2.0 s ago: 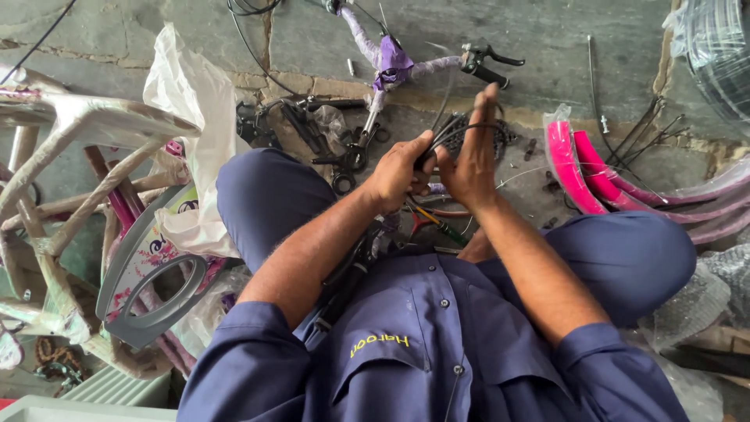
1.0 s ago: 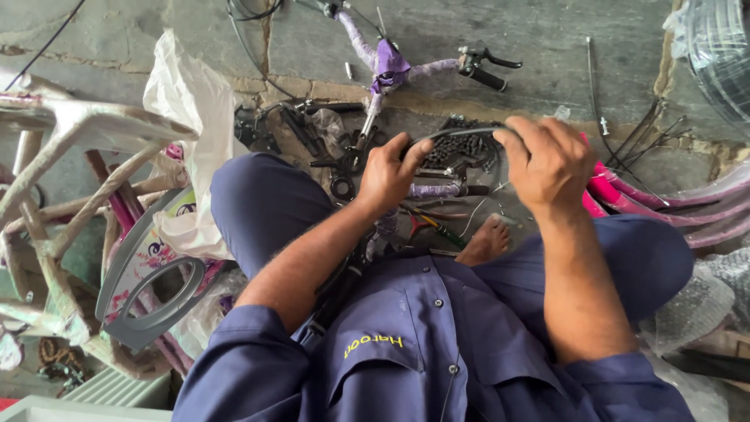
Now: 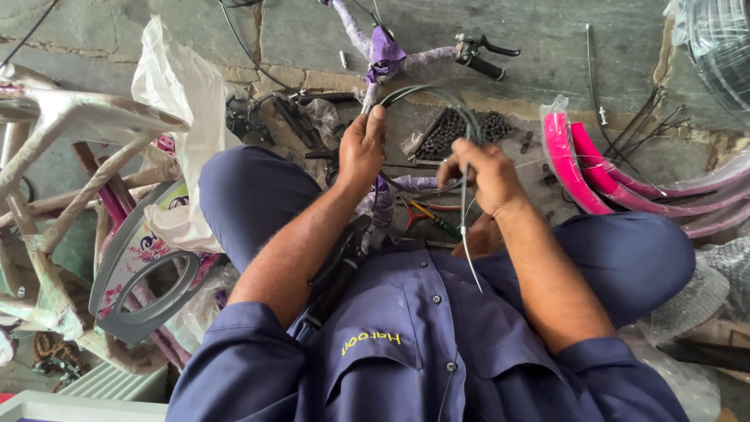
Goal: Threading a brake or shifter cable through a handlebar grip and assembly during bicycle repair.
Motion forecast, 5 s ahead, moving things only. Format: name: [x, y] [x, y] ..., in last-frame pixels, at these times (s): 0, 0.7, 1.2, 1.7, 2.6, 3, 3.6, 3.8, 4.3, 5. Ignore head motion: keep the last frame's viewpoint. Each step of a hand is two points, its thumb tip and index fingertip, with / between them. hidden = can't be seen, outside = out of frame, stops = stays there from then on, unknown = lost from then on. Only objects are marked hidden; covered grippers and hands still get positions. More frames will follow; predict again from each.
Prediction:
purple-wrapped handlebar with black grips: [380, 206] [378, 211] [398, 205] [441, 187] [428, 141] [518, 62] [439, 83] [473, 55] [403, 33] [432, 55]
coiled black brake cable: [428, 123] [406, 176] [414, 176] [429, 161] [406, 133] [433, 32] [407, 195] [417, 175] hidden hidden
thin silver inner cable: [527, 164] [527, 164] [527, 164] [542, 168] [566, 143] [529, 110] [546, 71] [562, 57] [488, 2] [562, 10]
left hand: [381, 110]/[386, 135] [408, 197]/[376, 161] [400, 199]/[379, 166] [406, 176]/[393, 151] [381, 141]/[375, 136] [434, 40]/outside outside [480, 15]/outside [442, 19]/[419, 10] [520, 51]/[495, 9]
right hand: [464, 142]/[459, 170] [426, 176]/[437, 174] [493, 141]/[492, 143] [500, 159]/[504, 152] [528, 89]/[505, 87] outside [486, 75]/[472, 58] [499, 87]/[492, 79] [501, 106]/[532, 87] [623, 10]/[595, 18]

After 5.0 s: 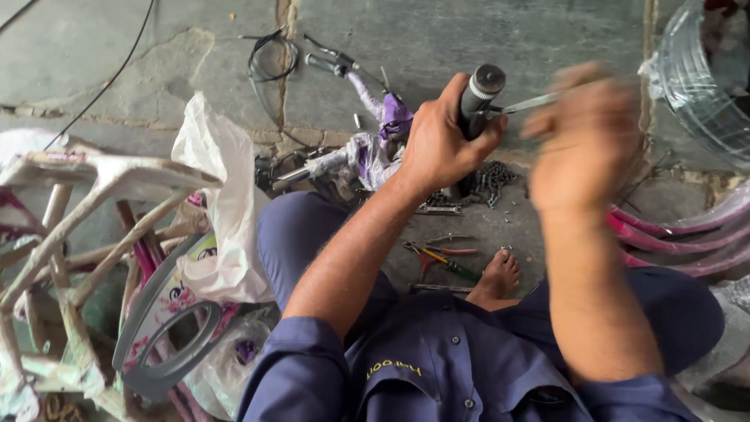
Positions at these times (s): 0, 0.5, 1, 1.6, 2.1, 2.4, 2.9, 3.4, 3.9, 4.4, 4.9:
purple-wrapped handlebar with black grips: [428, 158] [428, 155] [403, 152] [428, 163] [428, 161] [425, 162] [421, 158] stops
thin silver inner cable: [527, 104] [542, 143] [527, 215] [571, 327] [538, 292] [495, 260] [489, 260] [496, 259] [491, 252] [495, 258] [497, 258]
left hand: [503, 123]/[480, 91] [488, 124]/[472, 91] [465, 118]/[440, 105] [490, 148]/[467, 134] [491, 146]/[467, 130] [486, 148]/[462, 131] [487, 151]/[468, 124] [485, 148]/[461, 126] [486, 146]/[464, 124] [490, 152]/[468, 124] [489, 152]/[466, 125]
right hand: [581, 96]/[561, 100] [491, 111]/[490, 100] [576, 227]/[608, 223] [492, 237]/[502, 242] [470, 225]/[474, 214] [427, 214]/[422, 203] [437, 195]/[415, 193] [440, 194]/[420, 191] [439, 194]/[428, 202] [441, 190]/[422, 198] [443, 192]/[418, 199]

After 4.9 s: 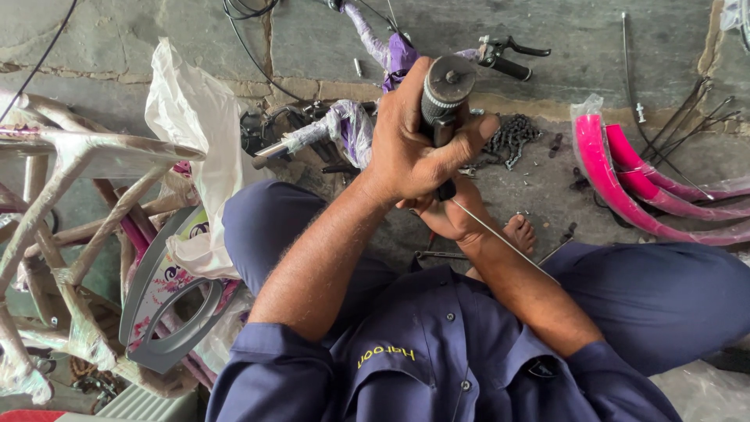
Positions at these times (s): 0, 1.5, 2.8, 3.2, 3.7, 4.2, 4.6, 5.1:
purple-wrapped handlebar with black grips: [404, 136] [396, 130] [440, 114] [434, 113] stops
thin silver inner cable: [502, 238] [496, 211] [590, 42] [556, 56] [528, 65] [524, 64] [530, 63] [535, 61]
left hand: [491, 132]/[462, 95] [491, 107]/[451, 67] [512, 43]/outside [504, 40]/outside [502, 43]/[511, 4] [502, 44]/[513, 2] [503, 72]/[514, 6] [499, 67]/outside
right hand: [441, 162]/[413, 170] [434, 157]/[417, 166] [499, 122]/[542, 72] [561, 64]/[562, 42] [533, 69]/[541, 62] [539, 60]/[538, 61] [544, 59]/[541, 58] [511, 83]/[538, 56]

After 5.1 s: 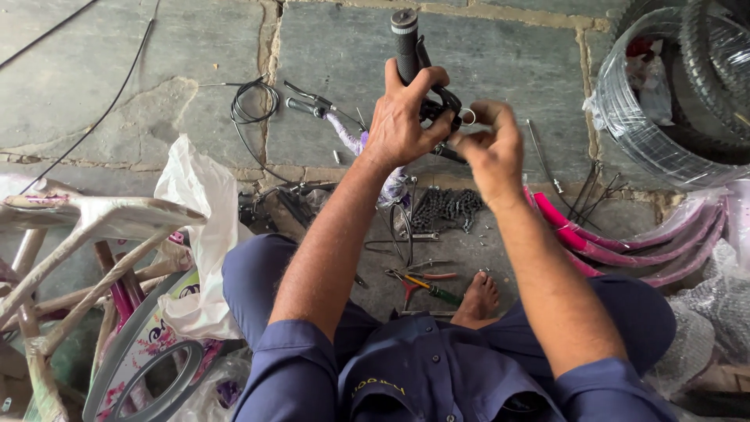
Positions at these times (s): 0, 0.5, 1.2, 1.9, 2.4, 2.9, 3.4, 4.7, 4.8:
purple-wrapped handlebar with black grips: [404, 150] [398, 150] [397, 153] [375, 160] [309, 218] [317, 249] stops
coiled black brake cable: [398, 232] [399, 235] [401, 235] [399, 225] [349, 227] [349, 247] stops
thin silver inner cable: [468, 116] [434, 160] [448, 123] [414, 201] [406, 197] [422, 182] [408, 160] [407, 219] [372, 242]
left hand: [446, 118]/[442, 75] [440, 117]/[434, 76] [439, 119]/[432, 75] [400, 65]/[358, 36] [270, 180]/[238, 172] [296, 266]/[271, 248] [356, 239]/[332, 213] [377, 225]/[386, 211] [370, 199]/[377, 194]
right hand: [455, 131]/[469, 113] [431, 163]/[428, 161] [456, 113]/[450, 110] [427, 171]/[421, 167] [539, 168]/[533, 168] [559, 160]/[551, 159] [476, 198]/[475, 200] [454, 234]/[449, 211] [520, 202]/[530, 170]

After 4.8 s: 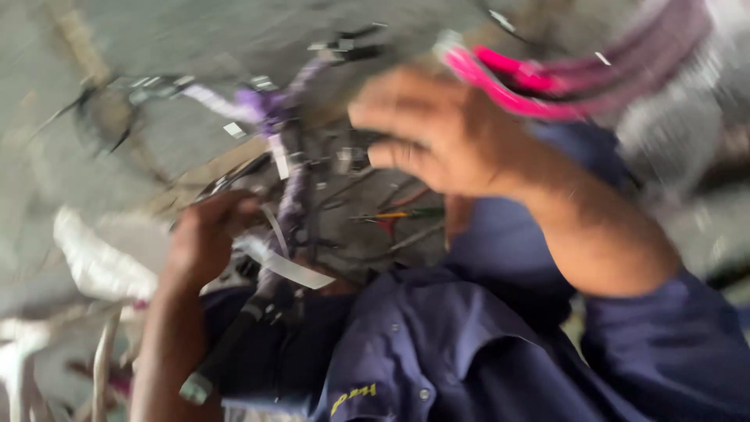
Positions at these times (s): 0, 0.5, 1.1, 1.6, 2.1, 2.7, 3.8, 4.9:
thin silver inner cable: [281, 252] [285, 247] [260, 262] [266, 230] [282, 176] [247, 260] [242, 250] [242, 195]
short black cable housing: outside outside outside [450, 3] outside [302, 211] [323, 196] [334, 145]
left hand: [246, 213]/[255, 197] [195, 209]/[206, 206] [148, 269]/[155, 257] [194, 245]/[191, 224] [249, 249]/[247, 203] [262, 258]/[250, 247] [220, 271]/[227, 252] [244, 214]/[233, 196]
right hand: [371, 160]/[354, 118] [516, 172]/[518, 170] [483, 80]/[490, 65] [526, 68]/[522, 65] [540, 1]/outside [284, 234]/[267, 223] [289, 220]/[275, 208] [308, 163]/[299, 157]

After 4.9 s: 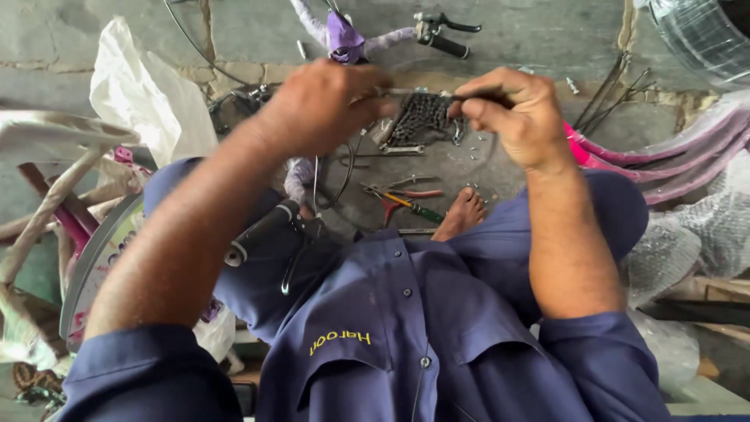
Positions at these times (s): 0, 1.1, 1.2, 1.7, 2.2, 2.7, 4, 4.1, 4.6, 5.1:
thin silver inner cable: [398, 91] [368, 118] [377, 131] [385, 154] [368, 174] [359, 190] [361, 180] [358, 177] [353, 202] [344, 202]
short black cable housing: [486, 105] [449, 141] [440, 152] [436, 142] [447, 150] [436, 141] [465, 122] [461, 118] [369, 183] [347, 182]
left hand: [389, 109]/[386, 88] [360, 130]/[354, 132] [372, 135]/[364, 144] [383, 160]/[376, 159] [354, 192]/[353, 182] [345, 205]/[351, 199] [384, 154]/[386, 144] [378, 160]/[385, 153] [355, 196]/[368, 177] [342, 191]/[335, 147]
right hand: [467, 104]/[464, 94] [415, 123]/[408, 118] [400, 138]/[392, 131] [412, 154]/[404, 143] [391, 168]/[385, 162] [382, 186]/[370, 180] [435, 128]/[441, 141] [484, 97]/[482, 99] [364, 196]/[356, 180] [343, 188]/[345, 166]

